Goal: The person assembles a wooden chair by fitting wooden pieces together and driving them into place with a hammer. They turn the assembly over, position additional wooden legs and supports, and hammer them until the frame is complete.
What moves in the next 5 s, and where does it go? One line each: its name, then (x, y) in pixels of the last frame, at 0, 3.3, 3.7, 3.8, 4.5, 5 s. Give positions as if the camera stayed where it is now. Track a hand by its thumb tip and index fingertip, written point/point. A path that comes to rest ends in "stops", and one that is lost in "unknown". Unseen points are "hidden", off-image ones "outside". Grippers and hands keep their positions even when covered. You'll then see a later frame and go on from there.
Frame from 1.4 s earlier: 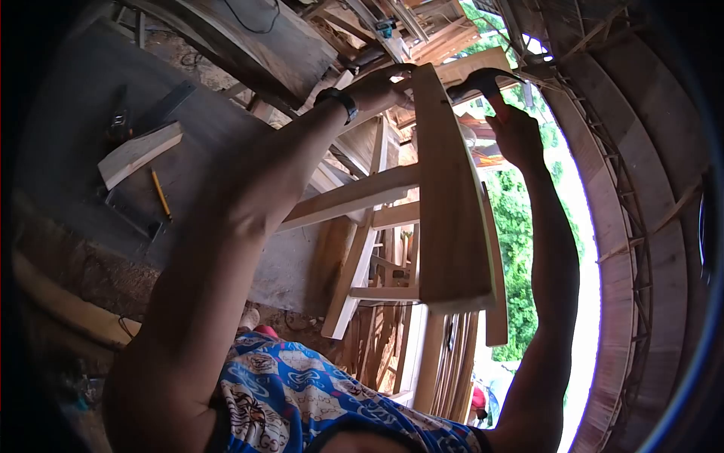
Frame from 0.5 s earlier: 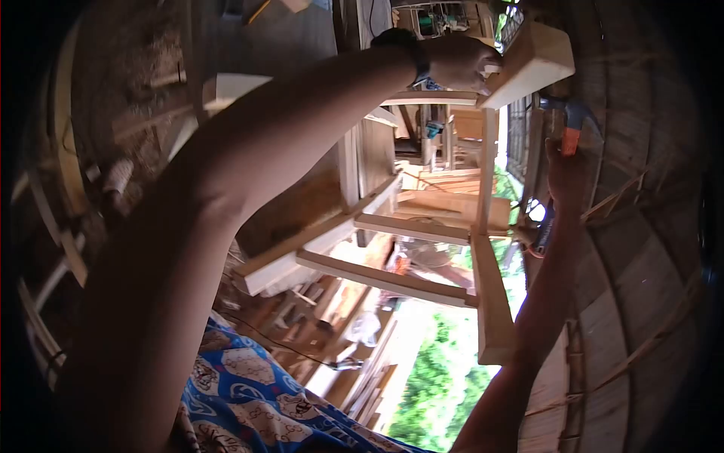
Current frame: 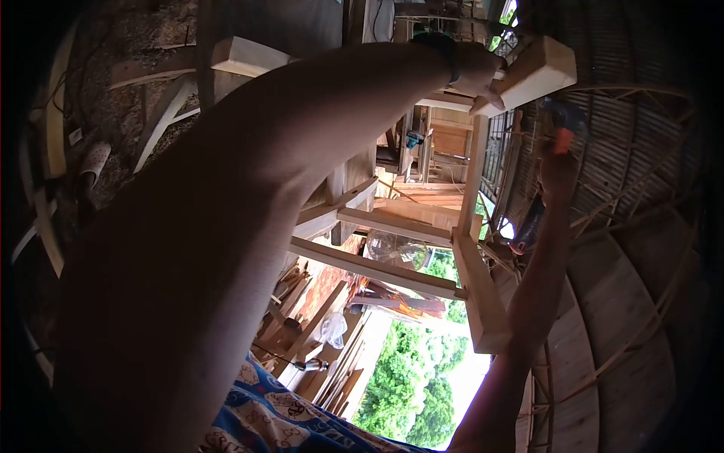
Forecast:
claw hammer with orange and black handle: (562, 143) hidden (514, 332) (499, 315) (486, 273) (552, 203)
wooden chair frame: (379, 204) hidden (384, 223) (390, 216) (404, 210) (405, 199)

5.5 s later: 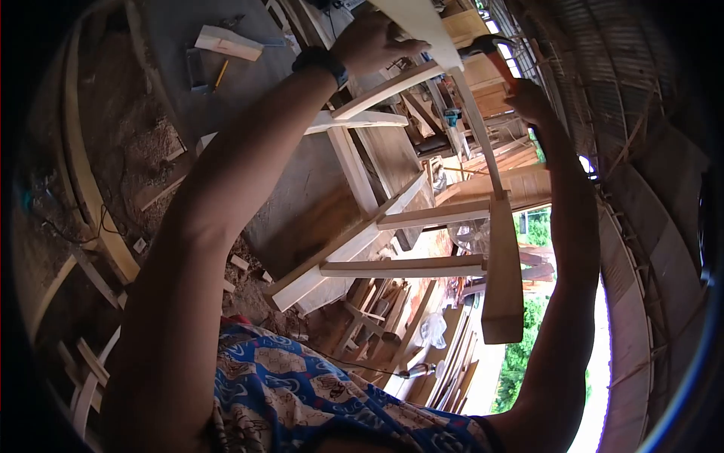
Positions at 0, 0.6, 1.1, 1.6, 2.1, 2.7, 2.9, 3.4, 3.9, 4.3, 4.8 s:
claw hammer with orange and black handle: (509, 79) (511, 80) (527, 71) (510, 75) (504, 71) (510, 79) (556, 159) (562, 261) (555, 257) (566, 239) (528, 238)
wooden chair frame: (368, 187) (353, 197) (347, 196) (348, 200) (347, 203) (356, 201) (382, 211) (467, 269) (418, 228) (445, 233) (446, 230)
left hand: (430, 46)/(424, 28) (418, 46)/(408, 38) (416, 49)/(413, 28) (414, 50)/(412, 33) (411, 51)/(406, 37) (413, 49)/(409, 35) (411, 54)/(408, 27) (474, 299)/(501, 249) (455, 266)/(464, 251) (473, 276)/(477, 257) (469, 271)/(471, 250)
right hand: (505, 92)/(511, 89) (505, 98)/(510, 94) (509, 86)/(515, 84) (508, 92)/(513, 82) (506, 84)/(507, 78) (507, 100)/(510, 97) (540, 176)/(548, 167) (542, 266)/(545, 264) (547, 268)/(557, 256) (554, 250)/(562, 243) (531, 255)/(536, 240)

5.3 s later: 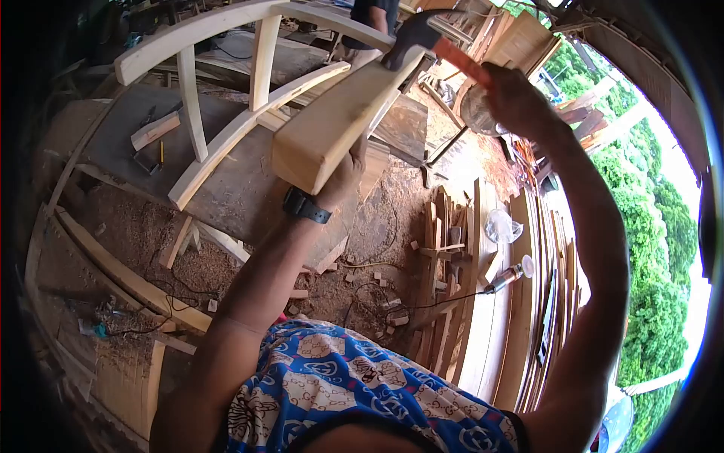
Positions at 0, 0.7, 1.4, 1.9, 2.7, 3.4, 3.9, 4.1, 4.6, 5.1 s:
claw hammer with orange and black handle: (473, 69) (474, 72) (494, 40) (477, 50) outside outside outside (446, 20) (415, 139) (421, 147)
wooden chair frame: (283, 122) (280, 135) (286, 125) (284, 128) (264, 120) (265, 117) (304, 112) (305, 118) (288, 125) (290, 126)
left hand: (365, 127)/(355, 109) (363, 141)/(361, 140) (368, 129)/(362, 113) (368, 132)/(361, 113) (353, 129)/(371, 117) (367, 159)/(366, 124) (321, 188)/(323, 178) (317, 215)/(309, 209) (280, 231)/(269, 226) (321, 212)/(299, 207)
right hand: (488, 80)/(486, 64) (487, 89)/(481, 58) (498, 70)/(501, 62) (495, 71)/(489, 57) outside outside outside (436, 30)/(437, 20) (411, 126)/(415, 124) (347, 72)/(331, 65)

